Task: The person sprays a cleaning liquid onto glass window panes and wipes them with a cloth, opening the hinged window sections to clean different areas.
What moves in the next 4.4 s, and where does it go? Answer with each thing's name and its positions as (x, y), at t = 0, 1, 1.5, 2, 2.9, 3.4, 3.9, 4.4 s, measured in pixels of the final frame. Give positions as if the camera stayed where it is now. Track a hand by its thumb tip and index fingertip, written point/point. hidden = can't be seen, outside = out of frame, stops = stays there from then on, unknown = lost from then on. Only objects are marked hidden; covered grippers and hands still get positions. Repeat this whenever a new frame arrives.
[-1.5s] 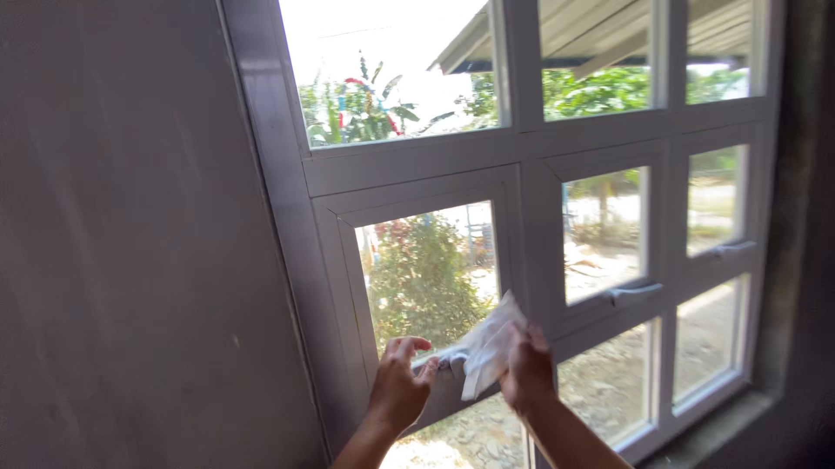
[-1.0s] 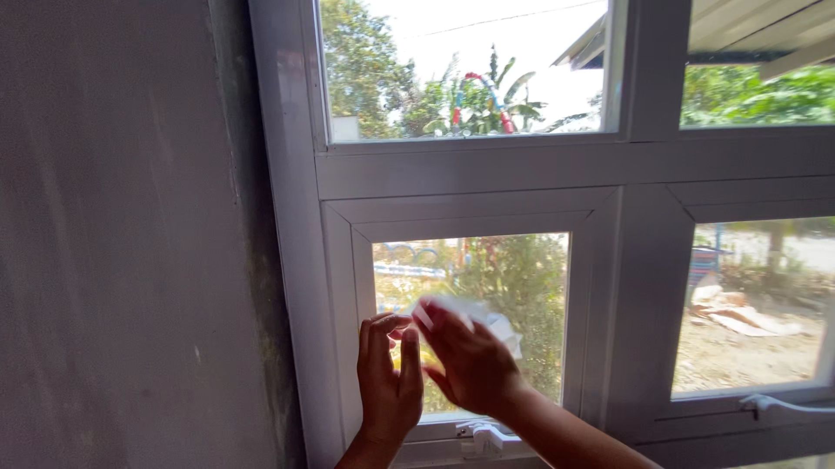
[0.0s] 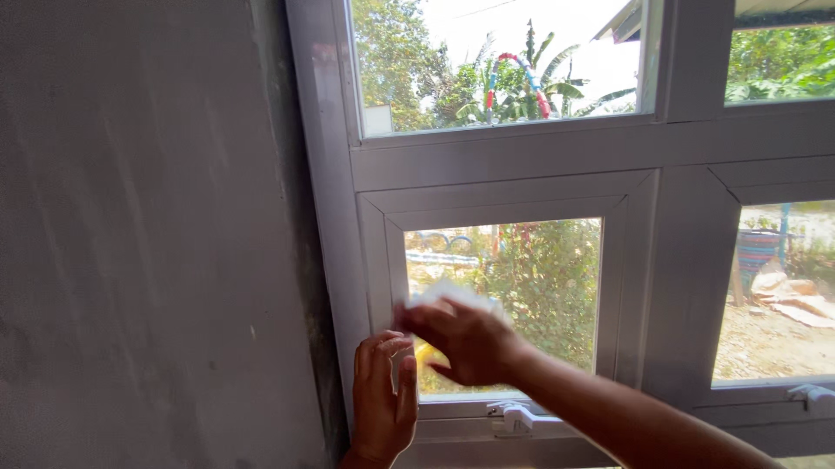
white cleaning cloth: (450, 304) (462, 290) (476, 335) (444, 330) (446, 302) (641, 300) (686, 379) (698, 247)
left hand: (409, 356)/(407, 342) (427, 360)/(425, 345) (425, 374)/(425, 349) (424, 394)/(420, 364) (456, 398)/(456, 352) (619, 382)/(621, 334) (760, 407)/(754, 357) (759, 398)/(743, 349)
right hand: (427, 367)/(406, 317) (451, 355)/(424, 309) (455, 399)/(440, 347) (421, 387)/(414, 332) (439, 334)/(421, 305) (661, 328)/(633, 311) (686, 436)/(648, 401) (686, 305)/(678, 257)

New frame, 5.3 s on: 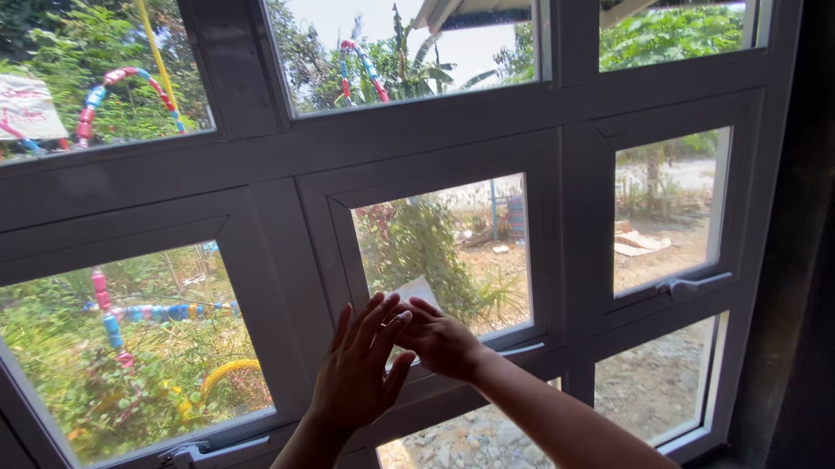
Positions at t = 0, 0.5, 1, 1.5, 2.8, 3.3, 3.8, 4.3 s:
white cleaning cloth: (411, 302) (525, 347) (503, 276) (483, 243) (473, 287) (457, 252) (441, 228) (469, 277)
gray-framed hinged window sash: (444, 264) (448, 264) (455, 256) (464, 265) (467, 238) (471, 214) (474, 204) (477, 207)
left hand: (409, 354)/(404, 311) (438, 360)/(434, 322) (438, 366)/(429, 335) (437, 363)/(425, 336) (439, 374)/(430, 353) (463, 296)/(442, 267) (460, 294)/(444, 274) (463, 308)/(444, 288)
right hand: (404, 340)/(382, 323) (483, 362)/(501, 357) (456, 329)/(481, 322) (429, 294)/(450, 272) (430, 305)/(443, 294) (430, 273)/(432, 259) (419, 252)/(425, 243) (425, 269)/(432, 260)

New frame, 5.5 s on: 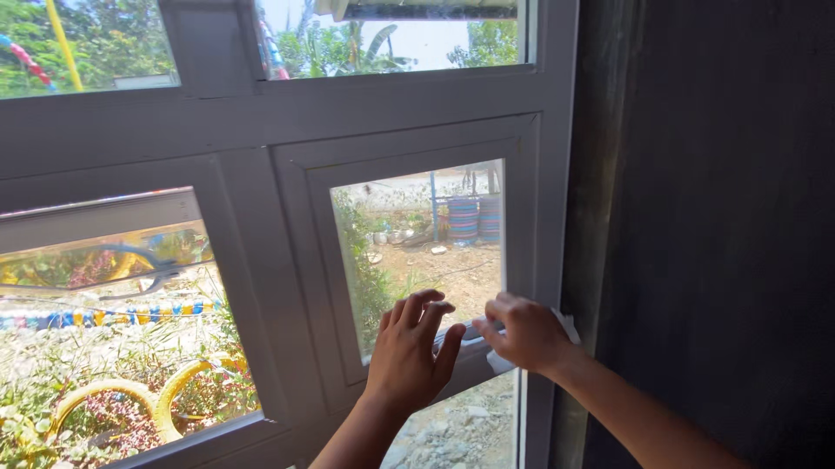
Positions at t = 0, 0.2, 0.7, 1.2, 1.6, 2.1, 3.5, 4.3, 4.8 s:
white cleaning cloth: (532, 344) (512, 371) (523, 319) (512, 304) (454, 272) (446, 231) (345, 212) (363, 224) (453, 182)
gray-framed hinged window sash: (420, 258) (426, 248) (487, 237) (494, 230) (436, 218) (431, 209) stops
left hand: (459, 327)/(449, 309) (472, 329)/(460, 314) (486, 314)/(475, 300) (491, 306)/(482, 283) (422, 290)/(408, 273) (402, 300)/(388, 280) (406, 296)/(402, 272) (386, 275)/(379, 252) (390, 279)/(383, 255)
right hand: (478, 322)/(493, 323) (479, 317)/(483, 332) (467, 298)/(472, 291) (452, 309)/(464, 289) (411, 290)/(412, 276) (436, 235)/(438, 213) (349, 264)/(334, 226) (374, 262)/(359, 238) (427, 218)/(434, 183)

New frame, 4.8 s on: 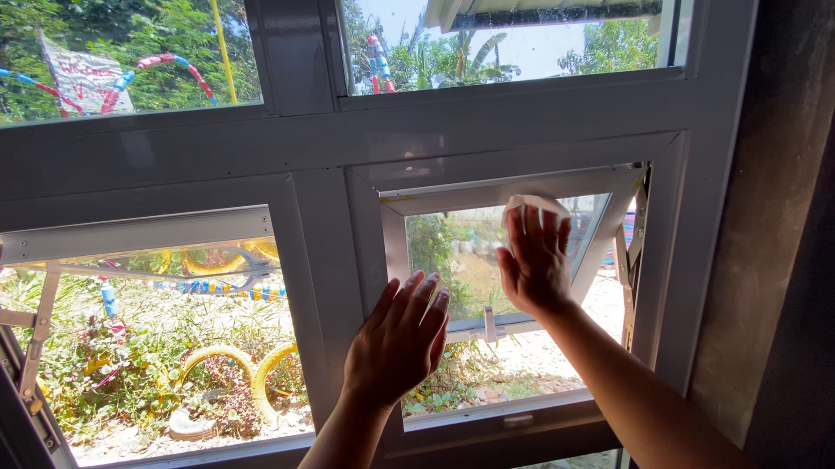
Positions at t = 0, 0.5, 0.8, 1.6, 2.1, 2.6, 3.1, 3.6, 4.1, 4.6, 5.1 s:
white cleaning cloth: (535, 211) (489, 306) (490, 278) (414, 232) (443, 298) (455, 303) (467, 224) (533, 247) (506, 316) (494, 318) (481, 273)
gray-framed hinged window sash: (496, 261) (496, 261) (496, 261) (496, 261) (496, 261) (496, 261) (496, 261) (496, 261) (454, 278) (475, 270) (466, 270)
left hand: (447, 320)/(441, 291) (443, 320)/(436, 290) (445, 327)/(433, 298) (446, 332)/(437, 295) (447, 337)/(435, 300) (446, 340)/(436, 305) (451, 341)/(444, 308) (457, 346)/(446, 310) (469, 356)/(457, 314) (485, 376)/(482, 332) (460, 384)/(459, 351)
right hand: (500, 250)/(512, 210) (509, 326)/(486, 312) (500, 306)/(476, 283) (425, 291)/(402, 244) (439, 340)/(423, 321) (457, 315)/(464, 323) (469, 245)/(446, 227) (511, 276)/(525, 238) (503, 328)/(498, 323) (487, 333)/(476, 323) (479, 267)/(479, 267)

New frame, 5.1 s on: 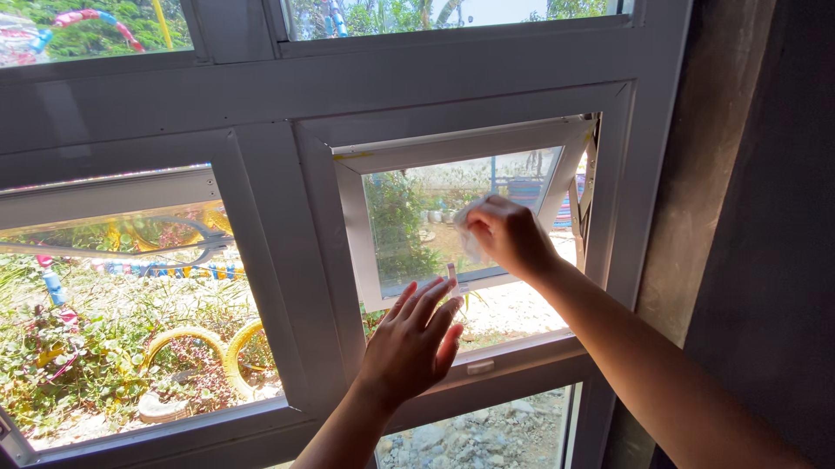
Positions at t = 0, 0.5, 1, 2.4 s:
white cleaning cloth: (471, 228) (379, 227) (390, 242) (511, 203)
left hand: (458, 329)/(456, 299) (430, 331)/(429, 309) (421, 338)/(416, 320) (454, 359)/(452, 342)
right hand: (469, 222)/(469, 222) (387, 233)/(374, 221) (383, 240)/(376, 240) (511, 194)/(510, 193)

